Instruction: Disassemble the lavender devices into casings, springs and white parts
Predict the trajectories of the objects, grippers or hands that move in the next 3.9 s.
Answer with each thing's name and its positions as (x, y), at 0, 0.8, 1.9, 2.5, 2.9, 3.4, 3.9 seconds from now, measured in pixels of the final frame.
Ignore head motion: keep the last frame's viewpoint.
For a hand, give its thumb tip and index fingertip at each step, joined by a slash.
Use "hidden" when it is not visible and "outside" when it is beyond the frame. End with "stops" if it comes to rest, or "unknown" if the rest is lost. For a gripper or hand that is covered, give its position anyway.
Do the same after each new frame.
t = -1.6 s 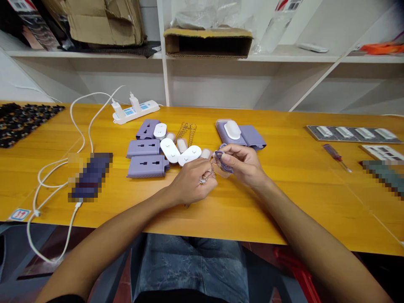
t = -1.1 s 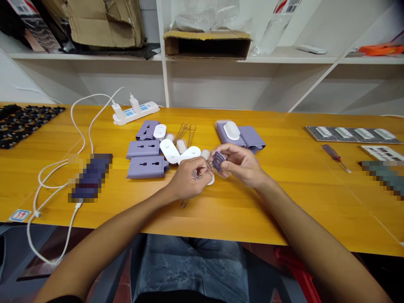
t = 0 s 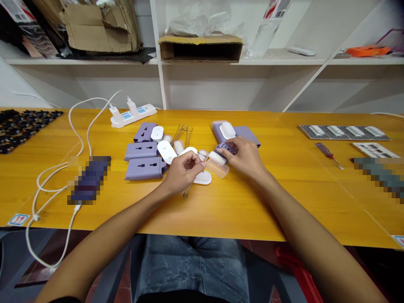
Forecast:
metal coil spring: (191, 181) (212, 172) (208, 147) (208, 132) (211, 141) (202, 140) (200, 143)
left hand: (208, 163)/(197, 168) (208, 162)/(203, 154) (209, 168)/(211, 152) (208, 167)/(212, 164) (209, 169)/(213, 170) (212, 175)/(213, 181) (212, 178)/(214, 180)
right hand: (220, 149)/(223, 146) (206, 166)/(206, 156) (226, 140)/(224, 143) (227, 139)/(226, 137) (225, 141)/(223, 141) (218, 149)/(210, 147) (218, 151)/(211, 150)

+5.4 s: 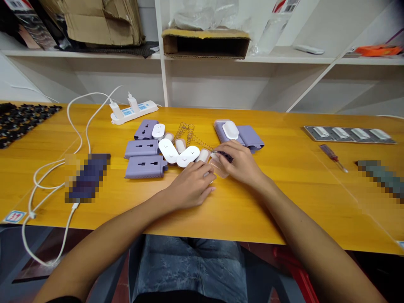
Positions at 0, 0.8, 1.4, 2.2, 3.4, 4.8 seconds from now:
metal coil spring: (201, 142) (204, 141) (212, 139) stops
left hand: (214, 187)/(213, 184) (211, 181)/(216, 180) (212, 181)/(217, 176) (206, 163)/(209, 160) (209, 164)/(210, 163) (210, 166)/(214, 165)
right hand: (220, 154)/(212, 155) (222, 154)/(212, 152) (223, 149)/(220, 144) (212, 160)/(211, 156) (221, 153)/(218, 151) (223, 154)/(217, 150)

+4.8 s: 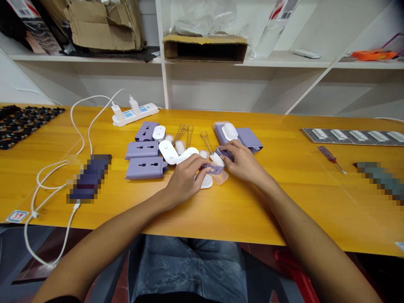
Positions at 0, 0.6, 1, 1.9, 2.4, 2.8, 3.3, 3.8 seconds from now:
lavender oval end cap: (226, 154) (228, 154) (222, 155) (216, 167) (216, 164) (213, 164) (213, 165) (219, 159)
translucent lavender insert: (213, 168) (212, 169) (214, 169) (215, 170) (215, 168) (214, 167) (214, 169) (219, 159)
left hand: (209, 167)/(213, 166) (209, 168)/(212, 166) (210, 168)/(212, 166) (210, 165)/(211, 162) (205, 161)/(205, 159) (206, 162)/(207, 159) (204, 160)/(202, 149) (205, 161)/(202, 150)
right hand: (223, 156)/(217, 152) (227, 158)/(225, 151) (221, 155)/(222, 151) (214, 158)/(213, 155) (218, 157)/(217, 151) (215, 157)/(214, 152) (216, 159)/(214, 152) (221, 149)/(220, 149)

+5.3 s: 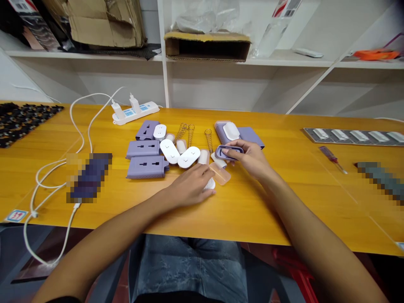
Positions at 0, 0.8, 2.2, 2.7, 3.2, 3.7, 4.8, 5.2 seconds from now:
lavender oval end cap: (229, 152) (225, 158) (221, 164) (220, 165) (220, 167) (226, 162) (224, 158) (221, 159)
white oval brush head: (208, 183) (209, 171) (201, 158) (207, 164) (207, 162) (212, 158) stops
left hand: (214, 190)/(216, 179) (220, 176)/(220, 161) (212, 165)/(207, 150) (218, 171)/(219, 159) (216, 170)/(212, 164) (214, 170)/(211, 167) (210, 168)/(216, 153) (212, 170)/(218, 153)
right hand: (220, 150)/(225, 149) (215, 157)/(218, 155) (210, 165)/(211, 161) (209, 167)/(210, 163) (211, 166)/(211, 163) (220, 162)/(219, 158) (225, 148)/(220, 155) (221, 154)/(215, 154)

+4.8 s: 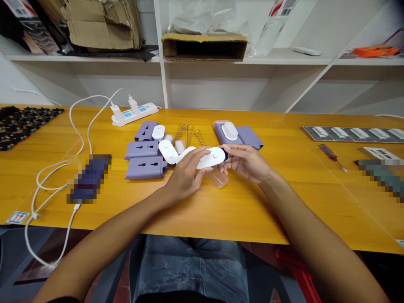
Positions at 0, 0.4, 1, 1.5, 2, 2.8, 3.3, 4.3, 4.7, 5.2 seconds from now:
lavender oval end cap: (222, 157) (219, 159) (213, 161) (209, 162) hidden hidden hidden hidden hidden hidden
white oval brush head: (210, 157) (212, 160) (210, 166) (202, 158) (208, 168) (209, 183) (213, 179) hidden hidden hidden
left hand: (208, 168)/(214, 153) (210, 170)/(216, 153) (213, 174)/(219, 154) (208, 165)/(208, 144) (210, 175)/(218, 155) (207, 190)/(215, 183) (215, 186)/(221, 181) (215, 186)/(217, 182) (215, 185)/(216, 182) (213, 182)/(216, 181)
right hand: (222, 148)/(219, 155) (219, 154)/(213, 154) (217, 161)/(209, 155) (224, 149)/(217, 151) (219, 149)/(219, 163) (214, 157)/(215, 163) (215, 157)/(215, 164) (221, 151)/(217, 142) (225, 145)/(223, 136) (226, 144)/(225, 135)

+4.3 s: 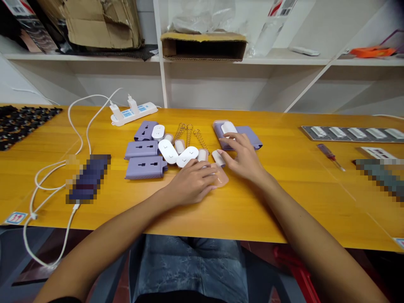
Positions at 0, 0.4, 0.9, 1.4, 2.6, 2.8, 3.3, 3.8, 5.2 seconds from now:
lavender device with white brush: (227, 133) (226, 135) (227, 136) (228, 141) (232, 145) (234, 146) (236, 147) (238, 149) (214, 165)
left hand: (215, 186)/(216, 182) (214, 185)/(216, 182) (212, 182)/(215, 180) (213, 183)/(214, 182) (209, 175)/(213, 170) (208, 175)/(211, 168) (206, 173)/(208, 162) (213, 172)/(213, 155) (212, 184)/(199, 129)
right hand: (220, 150)/(217, 142) (224, 144)/(223, 135) (225, 144)/(225, 135) (231, 141)/(229, 134) (234, 146)/(238, 131) (233, 146)/(241, 137) (235, 149)/(244, 146) (236, 151)/(244, 140) (209, 179)/(212, 148)

